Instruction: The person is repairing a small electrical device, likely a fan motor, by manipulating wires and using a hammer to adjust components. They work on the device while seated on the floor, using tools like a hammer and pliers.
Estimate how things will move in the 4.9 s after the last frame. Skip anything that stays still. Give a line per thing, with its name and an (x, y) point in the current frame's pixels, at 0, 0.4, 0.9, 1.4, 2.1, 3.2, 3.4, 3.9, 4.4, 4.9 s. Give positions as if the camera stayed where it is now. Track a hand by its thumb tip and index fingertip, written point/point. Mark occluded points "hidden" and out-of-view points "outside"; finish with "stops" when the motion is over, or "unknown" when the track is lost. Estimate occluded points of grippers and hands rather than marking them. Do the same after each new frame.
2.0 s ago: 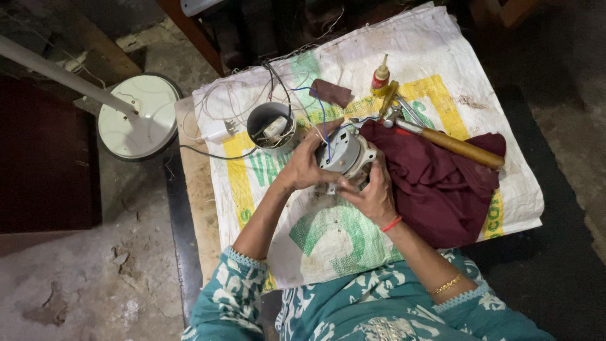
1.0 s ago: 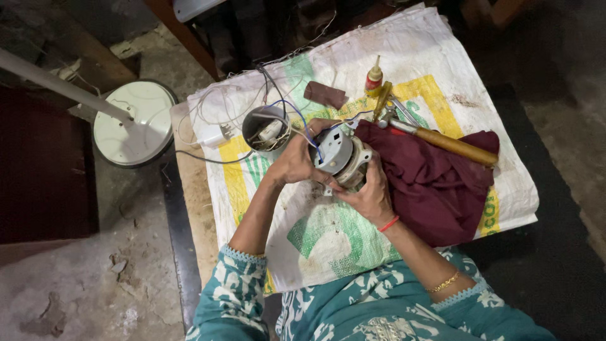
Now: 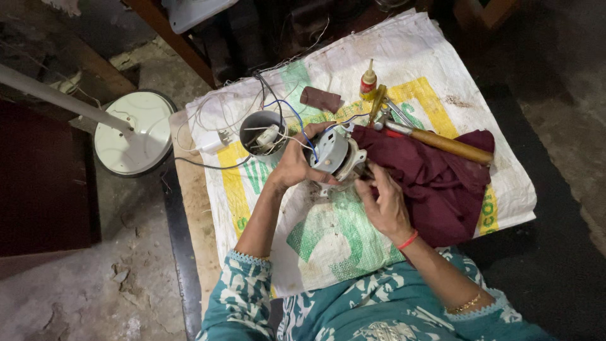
left hand: (332, 184)/(332, 126) (332, 191)/(335, 130) (328, 191)/(336, 130) (332, 181)/(332, 128) (334, 182)/(335, 124) (336, 183)/(339, 131) (334, 187)/(341, 134) (335, 181)/(341, 130) (327, 189)/(344, 138) (331, 195)/(335, 134)
right hand: (359, 182)/(368, 161) (374, 178)/(371, 175) (372, 178)/(372, 175) (369, 175)/(371, 173) (332, 194)/(362, 146) (370, 180)/(373, 180) (370, 182)/(370, 179) (371, 181)/(371, 178) (367, 184)/(367, 185) (369, 169)/(363, 180)

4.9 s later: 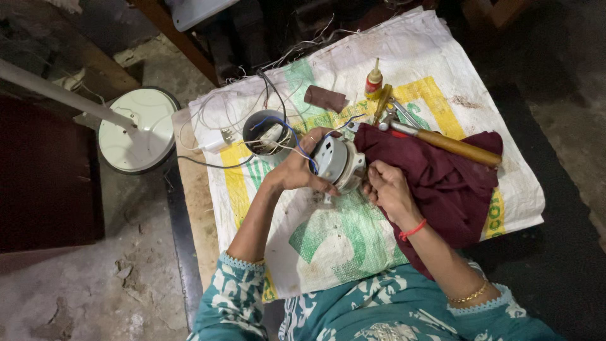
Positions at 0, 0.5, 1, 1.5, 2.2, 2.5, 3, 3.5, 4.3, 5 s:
grey metal fan motor with wires: (339, 163) (341, 162) (337, 165) (334, 162) (338, 164) (340, 165) (341, 162) (339, 167) (345, 182) (354, 164)
left hand: (332, 195)/(336, 133) (338, 188)/(337, 126) (332, 195)/(341, 133) (333, 195)/(329, 131) (338, 190)/(331, 136) (343, 192)/(331, 134) (350, 187)/(328, 133) (351, 195)/(318, 142) (245, 179)/(297, 150) (345, 181)/(337, 158)
right hand: (370, 168)/(365, 179) (371, 167)/(364, 176) (366, 172)/(365, 184) (363, 172)/(366, 182) (370, 169)/(364, 180) (371, 169)/(362, 175) (376, 164)/(366, 174) (361, 167)/(353, 150) (352, 190)/(369, 150) (370, 165)/(363, 116)

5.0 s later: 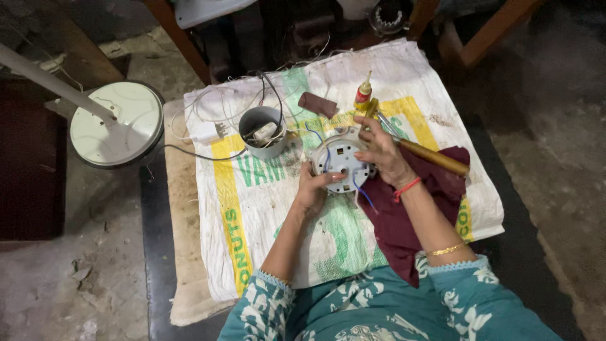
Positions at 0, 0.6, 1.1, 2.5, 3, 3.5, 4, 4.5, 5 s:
grey metal fan motor with wires: (343, 162) (344, 163) (345, 165) (339, 169) (331, 159) (335, 161) (337, 158) (324, 165) (317, 159)
left hand: (332, 177)/(326, 157) (339, 182)/(337, 154) (332, 181)/(337, 155) (327, 185)/(335, 157) (307, 162)/(329, 159) (309, 143)/(347, 156) (291, 154)/(346, 168) (337, 191)/(294, 152) (329, 184)/(295, 151)
right hand: (359, 161)/(354, 119) (366, 157)/(350, 129) (368, 166)/(351, 129) (364, 167)/(349, 136) (365, 167)/(350, 129) (348, 189)/(341, 127) (354, 176)/(344, 131) (348, 168)/(341, 144) (349, 163)/(350, 148)

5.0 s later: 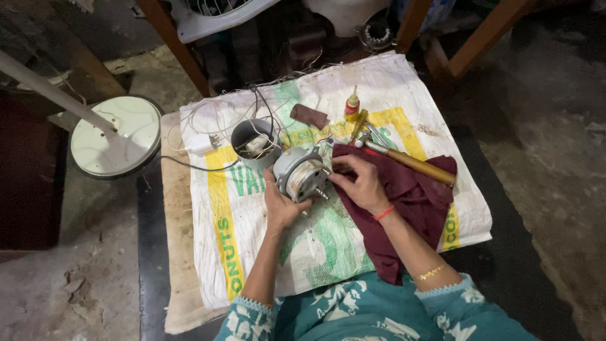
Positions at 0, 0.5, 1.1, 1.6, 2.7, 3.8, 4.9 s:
grey metal fan motor with wires: (302, 173) (300, 174) (316, 184) (315, 184) stops
left hand: (313, 198)/(280, 166) (312, 196)/(279, 163) (324, 222)/(298, 171) (315, 186)/(286, 156) (308, 181)/(281, 156) (303, 176)/(285, 159) (277, 163)/(283, 155)
right hand: (333, 177)/(334, 163) (367, 159)/(378, 146) (314, 202)/(336, 164) (312, 205)/(335, 167) (312, 205)/(337, 169) (301, 220)/(339, 174) (303, 213)/(336, 176)

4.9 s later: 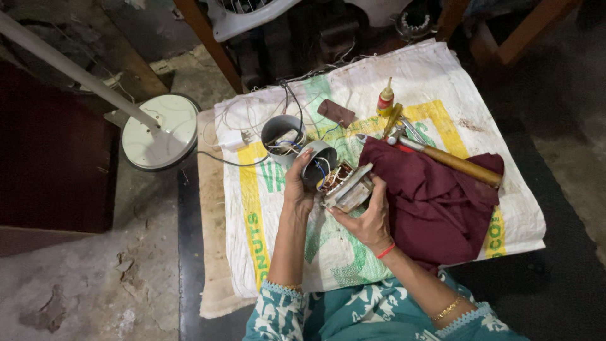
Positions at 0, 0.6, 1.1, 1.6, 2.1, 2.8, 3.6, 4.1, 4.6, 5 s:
left hand: (305, 157)/(312, 149) (317, 158)/(317, 153) (325, 163)/(318, 153) (332, 178)/(321, 149) (344, 201)/(326, 145) (343, 199)/(325, 147) (347, 206)/(333, 152) (348, 207)/(337, 156) (348, 209)/(339, 155) (349, 213)/(339, 153)
right hand: (331, 209)/(367, 173) (330, 207)/(368, 172) (330, 206)/(367, 171) (345, 206)/(374, 173) (382, 200)/(383, 192) (380, 201)/(379, 200) stops

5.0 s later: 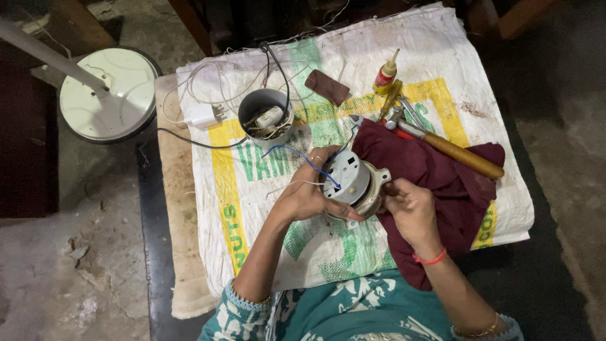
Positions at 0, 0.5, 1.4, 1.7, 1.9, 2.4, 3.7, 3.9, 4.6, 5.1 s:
left hand: (355, 219)/(342, 146) (350, 219)/(338, 148) (355, 231)/(339, 149) (353, 229)/(339, 149) (347, 234)/(342, 151) (353, 209)/(334, 150) (362, 211)/(344, 148) (364, 214)/(347, 147) (360, 218)/(351, 150) (367, 222)/(348, 149)
right hand: (385, 197)/(380, 190) (386, 197)/(390, 196) (388, 201)/(389, 192) (388, 196)/(390, 189) (387, 199)/(389, 193) (389, 187)/(388, 178) (381, 175)/(384, 168) (381, 173)/(384, 167) (380, 178)/(385, 166) (381, 180)/(386, 171)

